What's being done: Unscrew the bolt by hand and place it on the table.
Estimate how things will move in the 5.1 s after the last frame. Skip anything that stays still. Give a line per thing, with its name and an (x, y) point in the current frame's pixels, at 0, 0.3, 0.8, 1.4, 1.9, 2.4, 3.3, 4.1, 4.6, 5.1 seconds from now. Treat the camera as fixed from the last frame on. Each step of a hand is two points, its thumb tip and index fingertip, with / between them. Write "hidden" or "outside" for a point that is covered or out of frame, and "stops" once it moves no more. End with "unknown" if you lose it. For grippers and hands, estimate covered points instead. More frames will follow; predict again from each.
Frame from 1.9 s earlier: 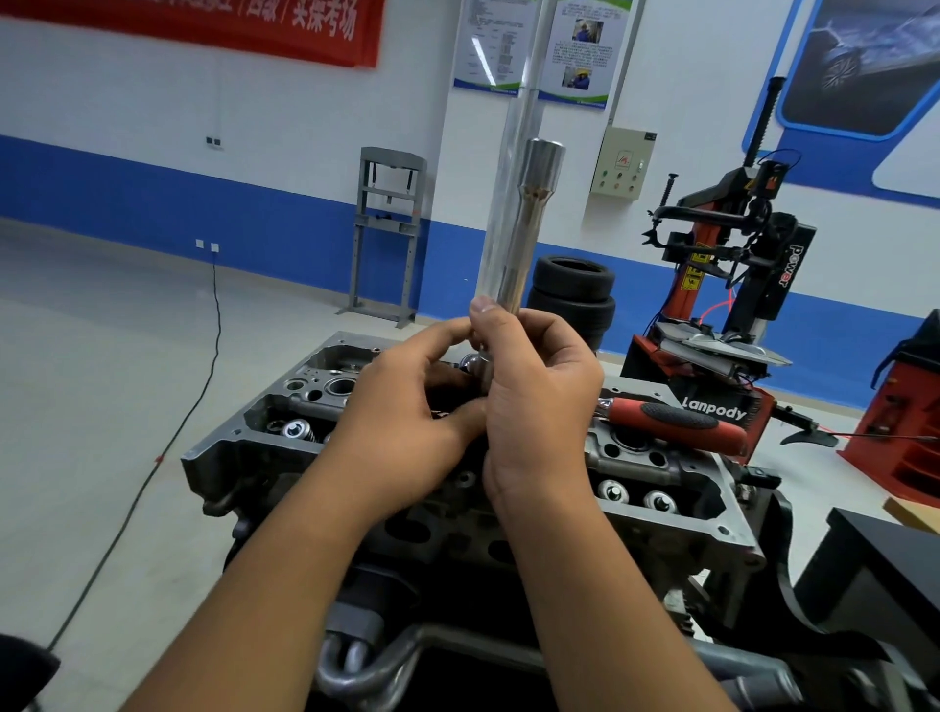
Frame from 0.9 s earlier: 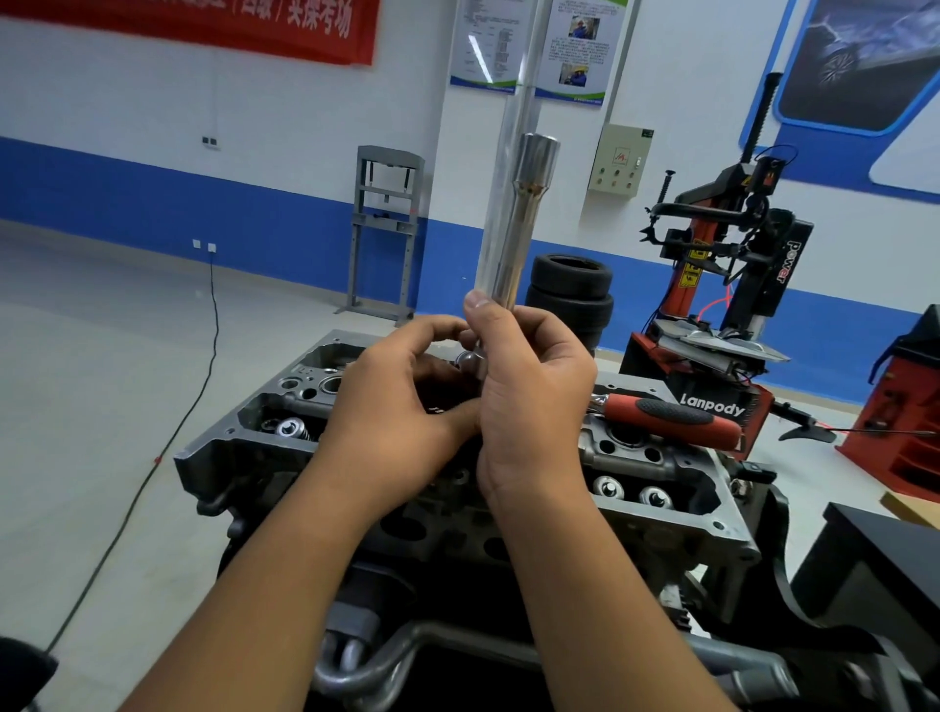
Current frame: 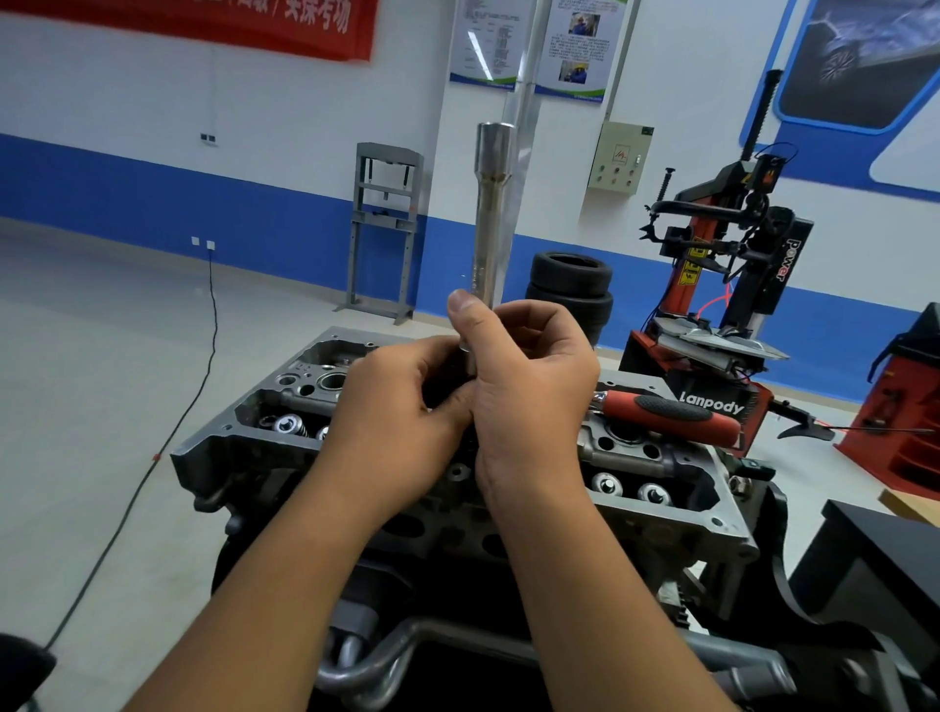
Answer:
chrome socket extension bar with bit: (483, 270) (489, 272) (501, 273) (505, 273) (494, 271) stops
left hand: (483, 380)/(497, 348) (477, 386)/(481, 354) (486, 388)/(505, 356) (481, 394)/(496, 351) (483, 394)/(482, 362) (481, 399)/(494, 367) (486, 402)/(479, 371) (477, 401)/(480, 377) (483, 399)/(499, 377) (483, 404)/(481, 380)

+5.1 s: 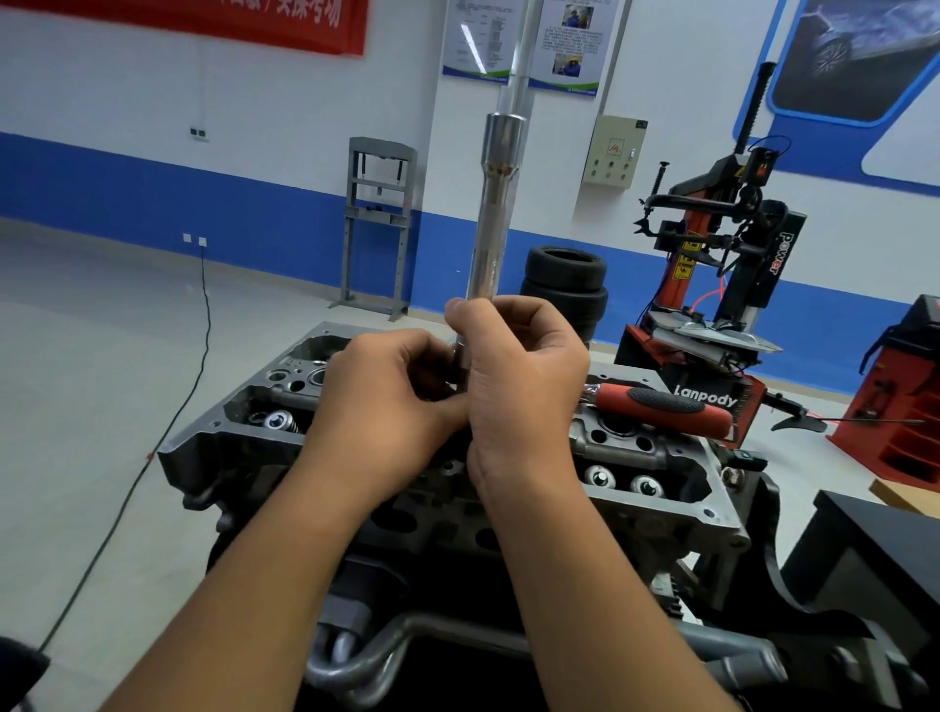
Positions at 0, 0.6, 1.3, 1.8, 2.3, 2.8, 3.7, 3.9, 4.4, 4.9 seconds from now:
left hand: (475, 398)/(473, 374) (468, 405)/(488, 379) (469, 406)/(489, 378) (477, 393)/(472, 371) (478, 396)/(494, 374) (473, 399)/(474, 381) (472, 396)/(492, 372) (479, 393)/(479, 373) (474, 393)/(490, 373) (476, 400)/(468, 378)

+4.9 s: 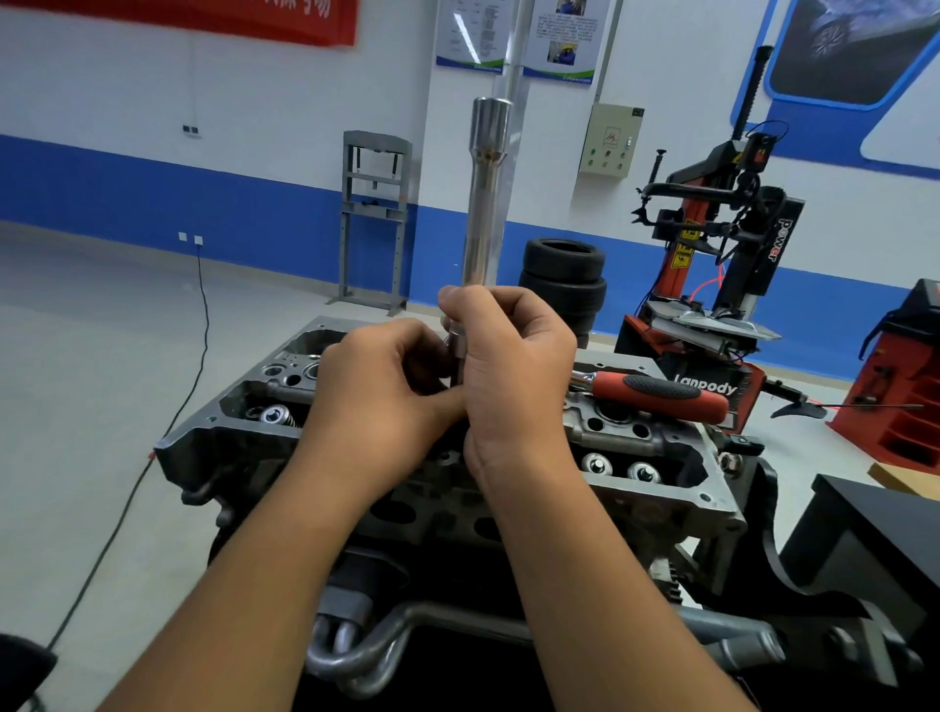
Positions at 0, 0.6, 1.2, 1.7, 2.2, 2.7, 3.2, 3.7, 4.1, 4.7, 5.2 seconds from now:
left hand: (471, 389)/(463, 368) (470, 390)/(477, 367) (469, 394)/(485, 371) (474, 392)/(471, 370) (476, 386)/(482, 371) (467, 392)/(488, 369) (473, 392)/(476, 367) (467, 385)/(477, 366) (471, 382)/(486, 368) stops

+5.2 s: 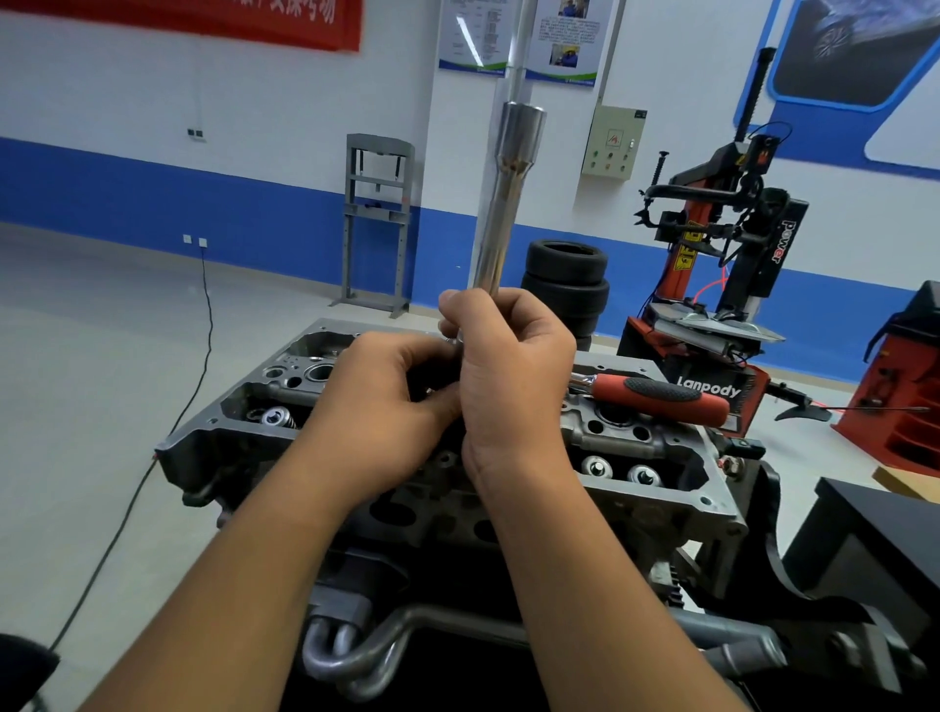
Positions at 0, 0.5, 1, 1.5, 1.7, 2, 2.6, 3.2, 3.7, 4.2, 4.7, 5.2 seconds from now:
chrome socket extension bar with bit: (492, 255) (471, 254) (486, 255) (487, 255) (473, 255) (477, 255) (489, 256) (468, 254) (487, 254) (478, 254) (473, 254) (481, 256)
left hand: (470, 388)/(487, 373) (472, 381)/(479, 366) (470, 382)/(494, 360) (472, 382)/(479, 363) (470, 379)/(493, 367) (471, 381)/(477, 368) (463, 382)/(486, 368) (466, 383)/(473, 381) (465, 391)/(504, 380) (460, 384)/(486, 401) (483, 374)/(481, 387) (462, 394)/(477, 397)
right hand: (441, 297)/(450, 317) (436, 293)/(446, 311) (438, 293)/(448, 317) (443, 294)/(448, 318) (437, 294)/(446, 316) (437, 296)/(446, 315) (446, 297)/(451, 317) (436, 298)/(441, 313) (443, 297)/(449, 315) (446, 238)/(444, 288) (457, 215)/(458, 250) (491, 195)/(440, 247)

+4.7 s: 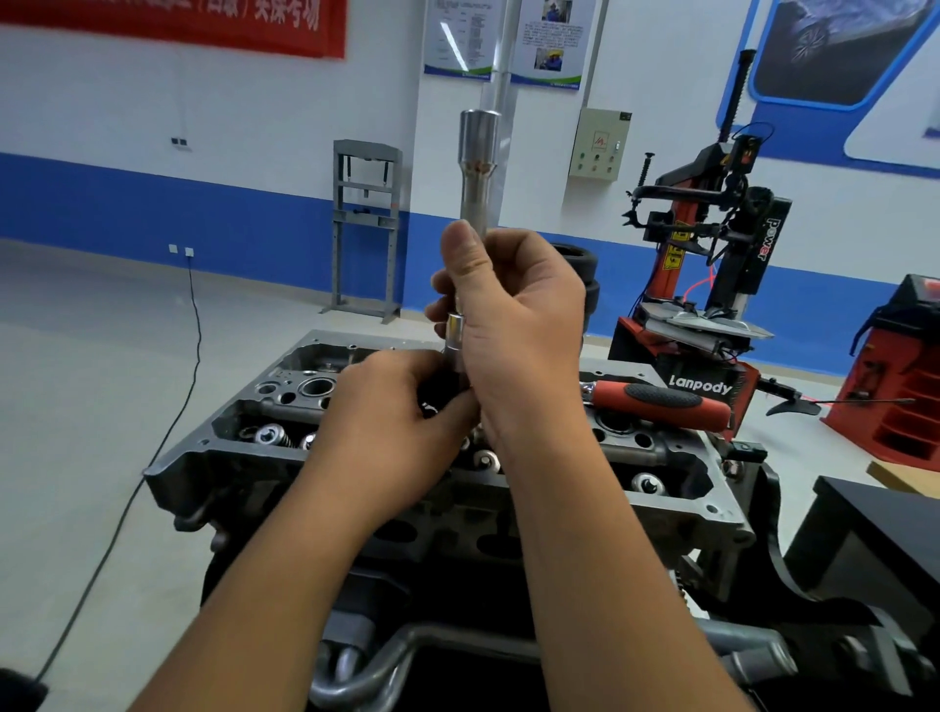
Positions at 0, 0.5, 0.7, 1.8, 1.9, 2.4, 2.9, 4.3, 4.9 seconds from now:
chrome socket extension bar with bit: (468, 264) (477, 266) (475, 266) (471, 266) (463, 266) (464, 268) (450, 269) (460, 272) (483, 263)
left hand: (482, 386)/(480, 399) (461, 406)/(476, 409) (476, 398)/(468, 389) (487, 401)/(473, 378) (495, 404)/(472, 377) (485, 394)/(472, 379) (468, 405)/(470, 387) (427, 361)/(447, 358) (466, 436)/(460, 433)
right hand: (452, 226)/(454, 261) (486, 205)/(435, 259) (457, 214)/(454, 246) (498, 213)/(452, 267) (473, 213)/(464, 265) (453, 219)/(445, 262) (453, 219)/(429, 274) (466, 215)/(428, 286) (428, 199)/(480, 308)

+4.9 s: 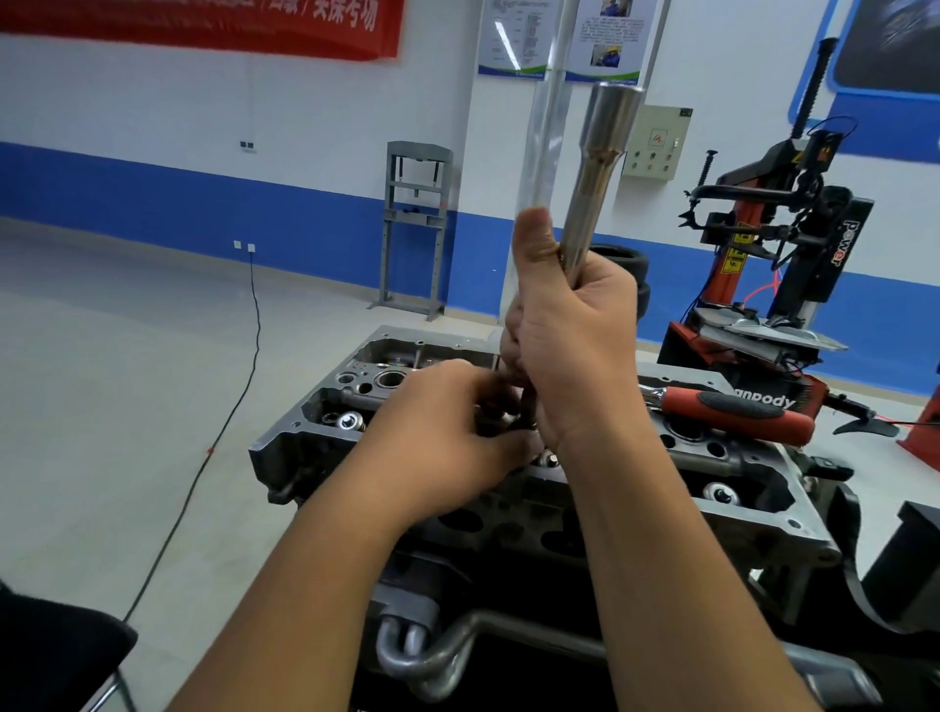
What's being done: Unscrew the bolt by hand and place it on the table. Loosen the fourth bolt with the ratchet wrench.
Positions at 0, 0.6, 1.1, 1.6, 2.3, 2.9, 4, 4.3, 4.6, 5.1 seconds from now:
chrome socket extension bar with bit: (568, 267) (585, 223) (930, 243) hidden hidden hidden outside (384, 365) (196, 277) (342, 302)
red-handled ratchet wrench: (667, 399) (667, 399) (667, 399) (667, 399) (667, 399) (667, 399) (667, 399) (667, 399) (637, 396) (618, 294)
left hand: (537, 434)/(532, 430) (539, 387)/(536, 402) (656, 332)/(678, 340) unknown
right hand: (521, 206)/(561, 310) (549, 136)/(571, 242) (877, 118)/(838, 244) unknown

